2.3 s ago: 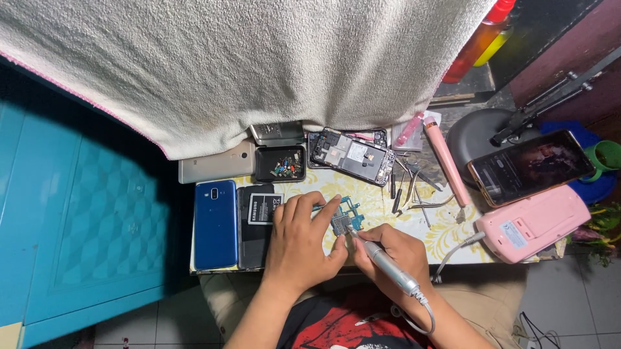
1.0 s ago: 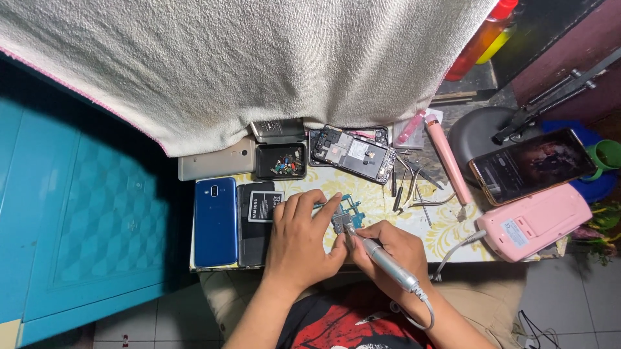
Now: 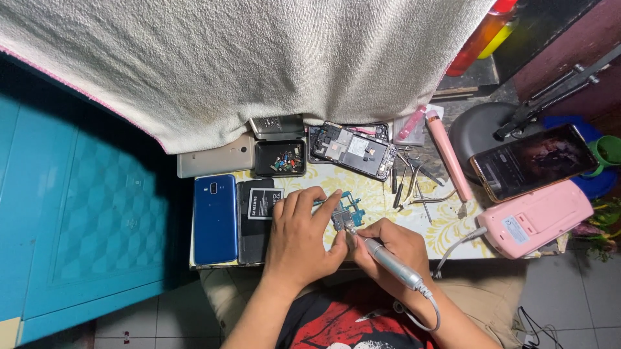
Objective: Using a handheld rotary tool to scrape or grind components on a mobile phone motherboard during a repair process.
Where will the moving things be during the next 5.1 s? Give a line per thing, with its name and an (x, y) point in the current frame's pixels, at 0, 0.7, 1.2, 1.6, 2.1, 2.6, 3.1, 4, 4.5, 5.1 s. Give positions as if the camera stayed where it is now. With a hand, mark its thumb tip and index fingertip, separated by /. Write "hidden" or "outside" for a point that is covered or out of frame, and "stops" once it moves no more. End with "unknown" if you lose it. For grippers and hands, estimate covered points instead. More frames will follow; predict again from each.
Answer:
silver rotary handpiece with coiled cord: (392, 264) (393, 265) (398, 268) (394, 279) (396, 273) (393, 271) (394, 272) (400, 267) (405, 274) (399, 272)
left hand: (342, 234)/(339, 193) (343, 234)/(339, 193) (336, 241)/(339, 194) (333, 230)/(338, 192) (337, 226)/(338, 194) (338, 225)/(338, 194) (339, 226)/(339, 194) (342, 224)/(344, 193) stops
right hand: (354, 241)/(361, 236) (353, 242)/(359, 238) (360, 242)/(361, 239) (357, 251)/(367, 245) (359, 246)/(365, 242) (358, 245)/(365, 241) (360, 244)/(366, 241) (367, 245)/(369, 232) (367, 247)/(377, 240) (364, 247)/(371, 241)

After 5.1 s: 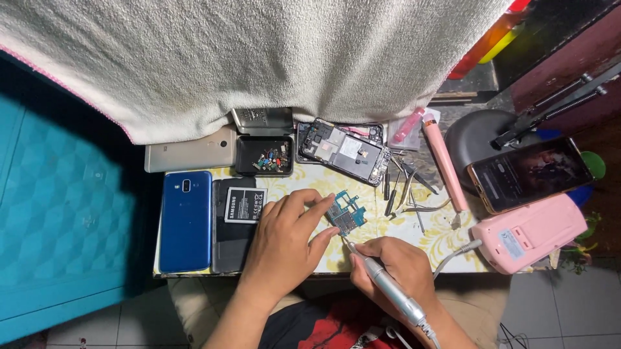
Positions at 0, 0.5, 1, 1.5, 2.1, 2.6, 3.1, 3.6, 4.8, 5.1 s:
silver rotary handpiece with coiled cord: (391, 288) (393, 288) (396, 282) (393, 284) (391, 284) (390, 284) (389, 282) (388, 282) (371, 294) (372, 291)
left hand: (335, 231)/(333, 199) (334, 230)/(332, 198) (334, 231)/(332, 199) (334, 231)/(332, 200) (334, 233)/(332, 200) (334, 232)/(332, 199) (334, 231)/(332, 199) (335, 231)/(333, 200) (329, 221)/(328, 195) (329, 220)/(328, 195)
right hand: (353, 259)/(362, 252) (354, 257)/(362, 252) (356, 254)/(365, 246) (355, 253)/(364, 248) (354, 254)/(362, 246) (353, 255)/(362, 245) (351, 252)/(361, 244) (352, 253)/(361, 243) (342, 253)/(353, 252) (342, 252)/(351, 249)

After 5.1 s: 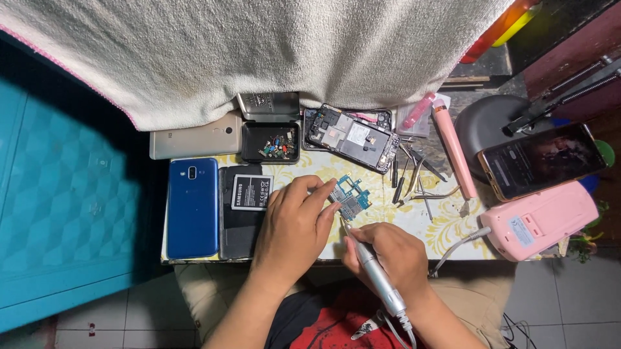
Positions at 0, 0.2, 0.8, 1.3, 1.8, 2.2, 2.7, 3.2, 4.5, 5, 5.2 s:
silver rotary handpiece with coiled cord: (378, 277) (380, 278) (383, 276) (385, 277) (385, 277) (388, 277) (384, 270) (407, 273) (362, 239) (358, 250) (358, 251)
small pink brush: (418, 111) (418, 111) (418, 111) (418, 111) (418, 111) (418, 111) (418, 111) (418, 111) (406, 182) (394, 185) (390, 189)
left hand: (335, 207)/(334, 181) (336, 208)/(334, 182) (335, 207)/(334, 181) (335, 206)/(334, 182) (336, 206)/(334, 183) (337, 206)/(334, 182) (337, 207)/(335, 183) (337, 208)/(338, 185) (369, 243)/(384, 240) (352, 229)/(376, 263) (352, 232)/(375, 261)
right hand: (348, 239)/(358, 236) (350, 240)/(360, 238) (351, 240)/(362, 239) (352, 240)/(363, 239) (352, 241)/(364, 238) (355, 240)/(365, 238) (352, 236)/(362, 230) (376, 234)/(391, 227) (415, 197)/(403, 182) (406, 202)/(399, 181) (400, 205)/(399, 193)

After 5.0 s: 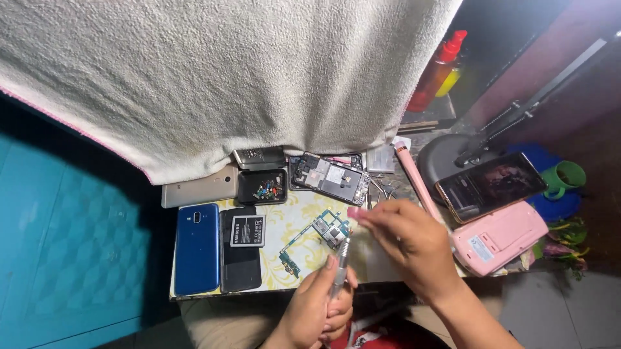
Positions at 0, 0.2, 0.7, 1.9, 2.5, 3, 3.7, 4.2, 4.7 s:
silver rotary handpiece with coiled cord: (339, 273) (339, 274) (366, 273) (501, 263) (384, 283) (290, 301) (366, 226) (434, 158) hidden
small pink brush: (357, 214) (353, 218) (375, 166) stops
left hand: (332, 255)/(354, 284) (332, 257)/(355, 282) (359, 272)/(377, 260) (463, 264)/(433, 273) (400, 260)/(402, 281) (293, 255)/(307, 293) (401, 215)/(392, 186) (471, 153)/(472, 136) (420, 156)/(426, 142)
right hand: (367, 228)/(359, 211) (362, 230)/(360, 221) (408, 235)/(408, 248) (500, 275)/(479, 242) (395, 307)/(402, 292) (410, 301)/(410, 292) (450, 269)/(441, 189) (426, 181)/(411, 149) (413, 130)/(428, 124)

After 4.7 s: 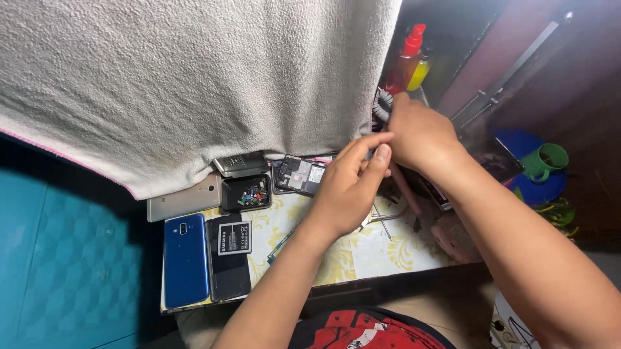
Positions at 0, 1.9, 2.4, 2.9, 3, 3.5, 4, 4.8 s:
silver rotary handpiece with coiled cord: hidden (406, 101) (401, 88) (398, 119) stops
pink pen-shaped tool: (406, 191) (406, 191) (406, 191) (384, 156) (380, 154) (374, 154) (344, 236) (291, 266)
right hand: (387, 126)/(401, 119) (390, 126)/(400, 119) (383, 137)/(394, 102) (396, 163)/(419, 172) (387, 158)/(410, 174) (382, 174)/(397, 177) (352, 205)/(371, 229) (402, 178)/(400, 183)

